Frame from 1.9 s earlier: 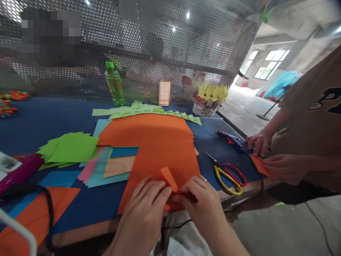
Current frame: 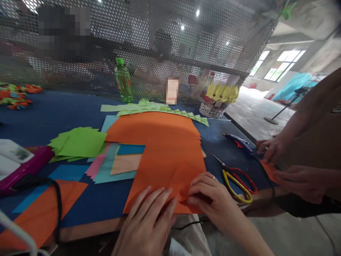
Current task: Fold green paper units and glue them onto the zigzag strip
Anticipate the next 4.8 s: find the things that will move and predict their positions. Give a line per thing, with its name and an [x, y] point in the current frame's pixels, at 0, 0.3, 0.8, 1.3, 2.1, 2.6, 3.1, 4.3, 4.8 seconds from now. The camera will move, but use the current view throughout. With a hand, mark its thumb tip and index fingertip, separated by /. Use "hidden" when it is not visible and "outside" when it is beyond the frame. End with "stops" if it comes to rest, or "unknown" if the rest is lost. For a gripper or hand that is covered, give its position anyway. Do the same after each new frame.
left hand: [169, 213]/[179, 200] [168, 214]/[178, 202] [176, 215]/[180, 198] [186, 220]/[183, 198] [184, 217]/[181, 200] [172, 215]/[179, 198] [163, 189]/[178, 191] [173, 192]/[173, 198] [172, 192]/[173, 200]
right hand: [188, 198]/[188, 200] [185, 189]/[190, 193] [185, 188]/[190, 192] [187, 188]/[191, 187] [192, 185]/[194, 183] [191, 201]/[182, 196] [193, 209]/[182, 202] [198, 217]/[184, 207] [196, 214]/[183, 205]

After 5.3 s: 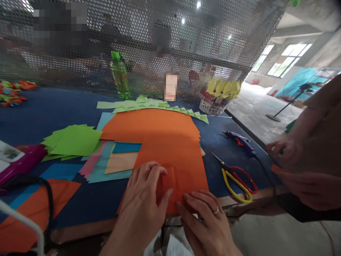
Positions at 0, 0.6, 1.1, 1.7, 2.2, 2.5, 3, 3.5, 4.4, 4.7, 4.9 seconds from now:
small folded orange paper: [175, 185] [176, 186] [177, 182] [176, 183] [175, 182] [179, 183] [180, 182] [179, 187] [183, 182] [184, 185] [184, 186]
left hand: [165, 186]/[167, 177] [156, 188]/[162, 178] [177, 221]/[186, 205] [173, 225]/[181, 211] [159, 209]/[166, 200] [160, 207]/[167, 199] [159, 208]/[166, 199] [165, 200]/[168, 190] [176, 205]/[183, 189] [176, 196]/[184, 192] [177, 203]/[183, 194]
right hand: [190, 212]/[179, 206] [191, 218]/[178, 205] [198, 189]/[187, 182] [176, 165]/[176, 158] [182, 174]/[184, 174] [187, 178]/[184, 165] [188, 179]/[184, 164] [193, 186]/[188, 181] [202, 194]/[191, 185] [202, 198]/[193, 191] [194, 197]/[192, 197]

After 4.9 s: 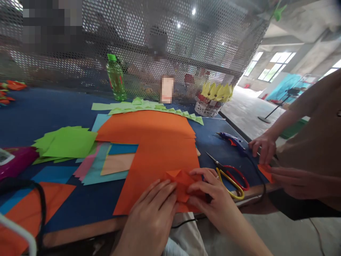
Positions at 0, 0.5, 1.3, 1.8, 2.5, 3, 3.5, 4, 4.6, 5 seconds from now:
left hand: [174, 201]/[180, 192] [171, 203]/[177, 195] [175, 207]/[181, 196] [176, 211]/[182, 199] [174, 213]/[180, 203] [174, 209]/[178, 200] [178, 216]/[181, 199] [177, 221]/[182, 203] [177, 221]/[181, 207] [180, 223]/[182, 203]
right hand: [190, 196]/[188, 196] [189, 191]/[189, 195] [190, 191]/[191, 194] [189, 191]/[190, 190] [195, 187]/[195, 185] [199, 182]/[190, 184] [195, 195]/[186, 200] [187, 197]/[190, 199] [186, 191]/[190, 195] [186, 190]/[190, 195]

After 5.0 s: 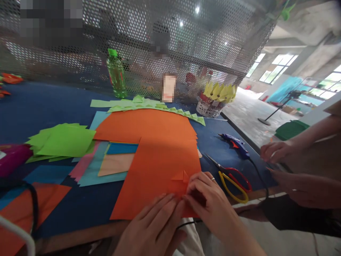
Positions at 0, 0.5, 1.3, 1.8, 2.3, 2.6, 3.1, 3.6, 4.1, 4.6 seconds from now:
left hand: [181, 229]/[183, 208] [184, 229]/[183, 212] [180, 224]/[183, 212] [174, 227]/[182, 216] [177, 225]/[182, 213] [179, 225]/[183, 213] [176, 224]/[183, 211] [177, 225]/[182, 211] [174, 222]/[182, 210] [174, 221]/[182, 210]
right hand: [187, 194]/[191, 199] [190, 192]/[195, 192] [201, 189]/[198, 193] [196, 173]/[188, 173] [188, 177]/[182, 176] [188, 177]/[185, 179] [191, 181]/[187, 181] [192, 182]/[186, 183] [200, 185]/[195, 188] [187, 174]/[182, 176]

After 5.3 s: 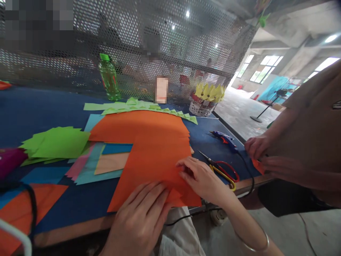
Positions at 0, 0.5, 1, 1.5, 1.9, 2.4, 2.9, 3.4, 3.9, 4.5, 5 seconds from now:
small folded orange paper: [175, 183] [171, 183] [169, 184] [170, 187] [171, 190] stops
left hand: [164, 202]/[170, 193] [163, 189]/[160, 173] [157, 181]/[159, 182] [157, 184]/[164, 174] [164, 201]/[166, 188] [164, 203]/[166, 188] [164, 203]/[166, 189] [164, 201]/[166, 187] stops
right hand: [183, 172]/[178, 170] [183, 172]/[179, 175] [178, 179]/[178, 178] [176, 176]/[174, 178] [177, 177]/[172, 179] [171, 180]/[170, 177] [172, 177]/[168, 180] [178, 181]/[171, 182] [178, 190]/[171, 186] [178, 183]/[173, 183] [180, 185]/[172, 185]

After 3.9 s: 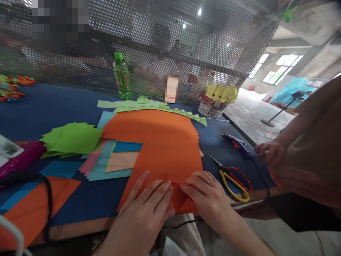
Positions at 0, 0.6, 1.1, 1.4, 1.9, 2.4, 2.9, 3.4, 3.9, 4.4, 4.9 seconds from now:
left hand: [174, 207]/[175, 191] [174, 205]/[176, 190] [175, 205]/[175, 192] [174, 206]/[175, 192] [175, 206]/[175, 191] [174, 206]/[175, 192] [174, 206]/[175, 191] [172, 207]/[174, 190] [175, 207]/[181, 187] [176, 208]/[180, 188] [186, 219]/[181, 186]
right hand: [189, 195]/[180, 190] [188, 188]/[182, 187] [190, 190]/[181, 189] [189, 191]/[181, 188] [190, 197]/[182, 190] [188, 189]/[184, 188] [189, 198]/[182, 193] [192, 198]/[182, 193] [206, 202]/[195, 193] [190, 218]/[187, 187] [189, 223]/[185, 186]

